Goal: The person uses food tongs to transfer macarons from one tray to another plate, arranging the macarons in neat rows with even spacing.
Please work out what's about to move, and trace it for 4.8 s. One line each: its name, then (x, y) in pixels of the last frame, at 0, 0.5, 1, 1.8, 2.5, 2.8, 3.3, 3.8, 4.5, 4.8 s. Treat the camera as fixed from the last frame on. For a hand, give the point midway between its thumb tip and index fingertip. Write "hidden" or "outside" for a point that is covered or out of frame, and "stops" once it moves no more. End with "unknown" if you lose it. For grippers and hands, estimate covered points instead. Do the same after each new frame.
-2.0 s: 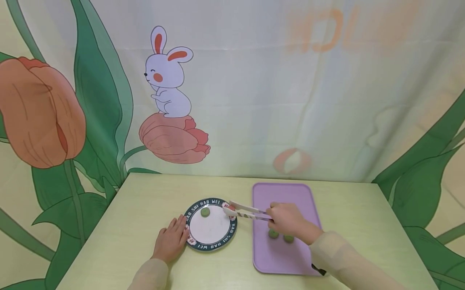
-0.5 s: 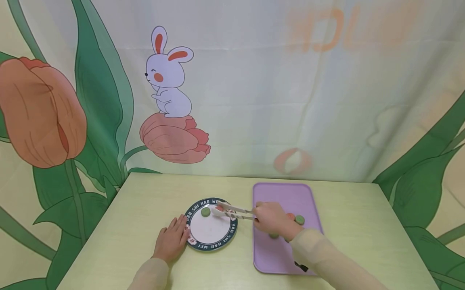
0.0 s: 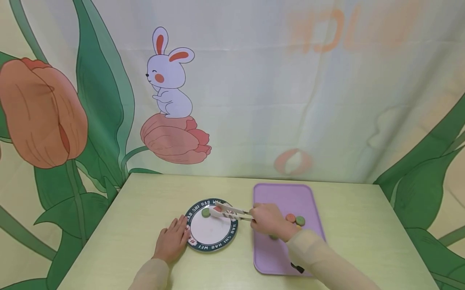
white food tongs: (237, 213) (235, 214) (234, 215) (236, 216) (238, 219) (241, 221) (247, 220) (250, 223) (259, 225) (264, 227)
right hand: (248, 212) (247, 213) (246, 214) (249, 214) (251, 215) (256, 217) (262, 216) (266, 220) (277, 223) (279, 224)

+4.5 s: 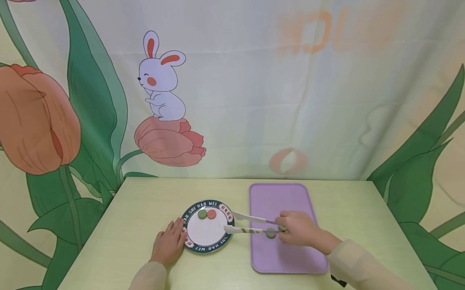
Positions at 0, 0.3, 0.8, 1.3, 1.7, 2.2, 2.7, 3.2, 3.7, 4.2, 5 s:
white food tongs: (255, 225) (260, 226) (268, 227) (275, 228) (279, 229) (286, 231) (290, 233) (293, 234) stops
right hand: (273, 221) (274, 223) (279, 223) (287, 223) (290, 225) (299, 230) (303, 231) stops

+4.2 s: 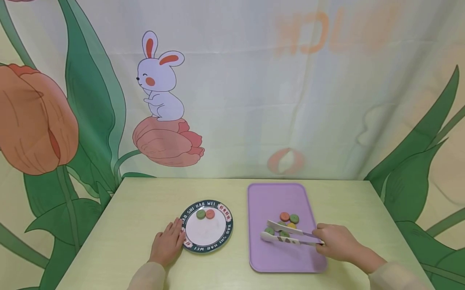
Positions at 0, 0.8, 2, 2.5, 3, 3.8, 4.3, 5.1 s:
white food tongs: (293, 235) (293, 234) (292, 226) (286, 221) (278, 219) (265, 215) (259, 214) (249, 213)
green macaron: (270, 231) (270, 230) (269, 220) (263, 215) (255, 213) (243, 212) (238, 211) (229, 210)
right hand: (304, 232) (304, 232) (303, 225) (298, 220) (290, 218) (276, 215) (272, 213) (262, 210)

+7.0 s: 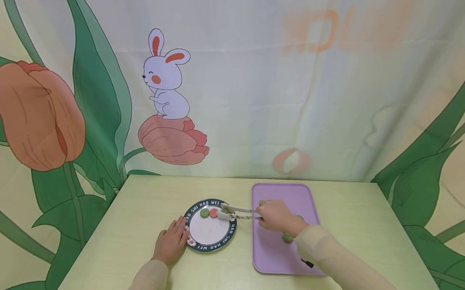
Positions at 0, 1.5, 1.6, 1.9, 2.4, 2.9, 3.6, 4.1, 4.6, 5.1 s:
white food tongs: (243, 213) (243, 215) (243, 215) (243, 215) (246, 216) (249, 218) (256, 217) (262, 219) (267, 221) (273, 221)
right hand: (255, 210) (256, 211) (256, 211) (256, 211) (260, 212) (262, 213) (269, 214) (274, 215) (277, 218) (281, 217)

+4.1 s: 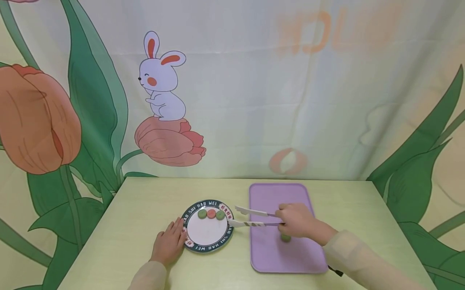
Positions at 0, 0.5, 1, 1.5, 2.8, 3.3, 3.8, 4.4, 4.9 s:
white food tongs: (259, 218) (264, 221) (270, 221) (276, 221) (292, 220) (297, 217) (300, 216) (302, 216) (304, 216)
right hand: (271, 214) (274, 218) (278, 216) (281, 219) (299, 218) (303, 216) (306, 215) (309, 217) (311, 218)

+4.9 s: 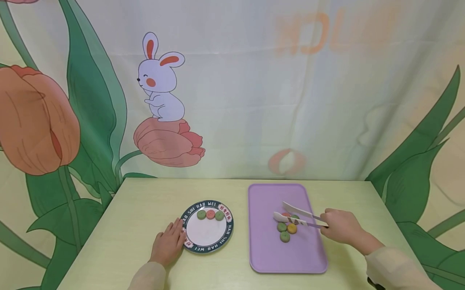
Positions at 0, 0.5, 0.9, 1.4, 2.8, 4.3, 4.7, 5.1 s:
white food tongs: (303, 217) (304, 217) (304, 217) (305, 218) (304, 219) (294, 213) (288, 211) (280, 212)
pink macaron: (286, 215) (286, 215) (286, 215) (286, 215) (286, 212) (273, 205) (267, 204) (259, 206)
right hand: (310, 218) (311, 219) (311, 220) (312, 220) (311, 219) (301, 213) (295, 212) (290, 213)

